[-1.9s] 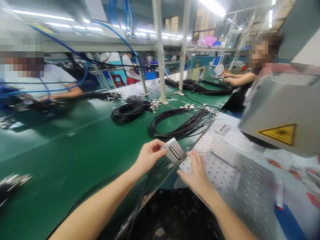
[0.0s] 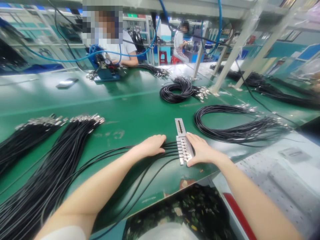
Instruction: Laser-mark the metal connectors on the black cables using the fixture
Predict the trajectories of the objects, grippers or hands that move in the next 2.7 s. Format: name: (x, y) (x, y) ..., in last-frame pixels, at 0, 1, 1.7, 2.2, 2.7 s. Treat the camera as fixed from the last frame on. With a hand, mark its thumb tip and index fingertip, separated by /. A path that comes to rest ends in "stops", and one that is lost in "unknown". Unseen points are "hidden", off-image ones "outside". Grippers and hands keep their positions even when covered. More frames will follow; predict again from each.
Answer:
small bunch of black cables: (95, 160) (93, 164) (116, 152) (122, 147) (116, 150)
left hand: (164, 149)/(164, 144) (170, 153)/(169, 152) (172, 155)/(171, 157) (175, 156)/(176, 159) (174, 156)/(177, 155)
right hand: (189, 166)/(185, 134) (188, 164)/(186, 142) (184, 167)/(185, 154) stops

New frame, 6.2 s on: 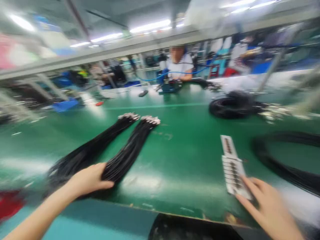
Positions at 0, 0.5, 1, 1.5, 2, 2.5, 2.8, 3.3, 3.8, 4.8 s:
slotted metal fixture base: (235, 177) (246, 185) (249, 189) stops
small bunch of black cables: hidden hidden hidden (282, 155) (280, 156) (313, 143) outside (309, 225) (299, 239) (217, 137)
left hand: (111, 182)/(107, 172) (239, 184)/(249, 170) (292, 189)/(287, 163) (278, 183)/(280, 162) (279, 182)/(281, 162) (284, 184)/(288, 161) (292, 189)/(290, 167) outside outside unknown
right hand: (242, 196)/(242, 180) (270, 154)/(273, 155) (296, 148)/(296, 153) (276, 157)/(278, 158) (277, 157)/(279, 156) (301, 141)/(310, 147) outside outside outside (252, 218)/(250, 215)

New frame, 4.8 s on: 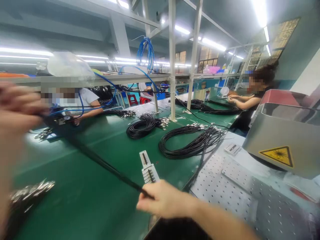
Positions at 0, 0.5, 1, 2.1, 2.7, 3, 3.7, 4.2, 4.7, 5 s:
slotted metal fixture base: (150, 176) (150, 176) (150, 176) (144, 181) (145, 180) (145, 182) (146, 180) stops
small bunch of black cables: (102, 163) (61, 214) outside outside outside outside outside (1, 236) outside outside
right hand: (138, 206)/(143, 203) (175, 159)/(178, 160) (129, 212)/(125, 215) (151, 176)/(147, 171) (144, 179)/(146, 173) (150, 173)/(148, 168) (152, 171)/(149, 169) (150, 174)/(149, 176) (155, 167)/(153, 167) (154, 169)/(152, 169)

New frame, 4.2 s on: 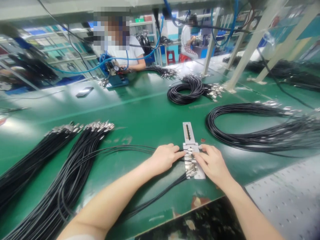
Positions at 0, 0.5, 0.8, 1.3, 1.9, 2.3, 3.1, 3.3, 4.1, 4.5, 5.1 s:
small bunch of black cables: (86, 160) (75, 165) (79, 163) (81, 160) (75, 169) (74, 169) (87, 160) (87, 160) (80, 167) (84, 163) (89, 160)
left hand: (176, 155)/(185, 153) (181, 160)/(179, 159) (178, 154)/(177, 156) (178, 156)/(185, 155) (185, 170)/(182, 165) (179, 169)/(180, 171) (181, 162)/(186, 159) (182, 165)/(185, 160) (178, 162)/(177, 164) (180, 165)/(178, 168) (179, 167)/(188, 164)
right hand: (197, 155)/(193, 154) (207, 151)/(201, 148) (206, 152)/(200, 150) (197, 159)/(194, 157) (202, 155)/(197, 154) (204, 159)/(198, 158) (198, 162)/(194, 162) (198, 162)/(194, 163) (204, 163)/(198, 158) (202, 166)/(196, 164) (198, 164)/(197, 168)

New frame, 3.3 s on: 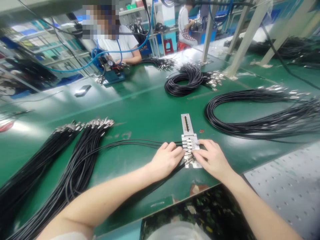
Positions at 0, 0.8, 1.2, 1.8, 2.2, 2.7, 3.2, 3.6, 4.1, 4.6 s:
small bunch of black cables: (87, 155) (81, 162) (85, 159) (89, 156) (85, 160) (87, 159) (94, 155) (88, 158) (107, 149) (108, 148)
left hand: (180, 156)/(184, 152) (176, 153)/(176, 156) (179, 156)/(177, 160) (178, 159)/(187, 155) (178, 172)/(177, 170) (176, 160)/(177, 164) (184, 165)/(189, 160) (180, 157)/(180, 157) (182, 157)/(182, 161) (180, 158)/(182, 161)
right hand: (196, 153)/(193, 154) (202, 153)/(197, 149) (200, 156)/(195, 155) (196, 155)/(195, 159) (203, 153)/(197, 150) (199, 158)/(196, 160) (197, 157)/(197, 163) (198, 167)/(195, 154) (190, 172)/(194, 155) (188, 173)/(195, 155)

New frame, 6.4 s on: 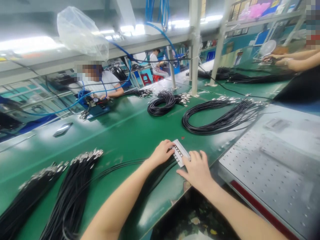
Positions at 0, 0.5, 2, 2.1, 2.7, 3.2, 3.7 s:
slotted metal fixture base: (179, 155) (246, 161) (280, 173) (278, 170) (277, 171) (280, 172) (284, 173)
metal fixture cover plate: (181, 152) (250, 157) (283, 171) (281, 168) (278, 168) (282, 170) (286, 171)
small bunch of black cables: (93, 180) (157, 167) (262, 219) (259, 218) (263, 220) (264, 219) (265, 221)
left hand: (173, 148)/(175, 144) (234, 153)/(236, 152) (260, 164)/(262, 167) (261, 165)/(262, 166) (261, 165)/(262, 166) (260, 164)/(262, 167) (262, 162)/(267, 157)
right hand: (179, 168)/(184, 161) (259, 175)/(262, 175) outside outside (284, 161)/(283, 166) outside outside

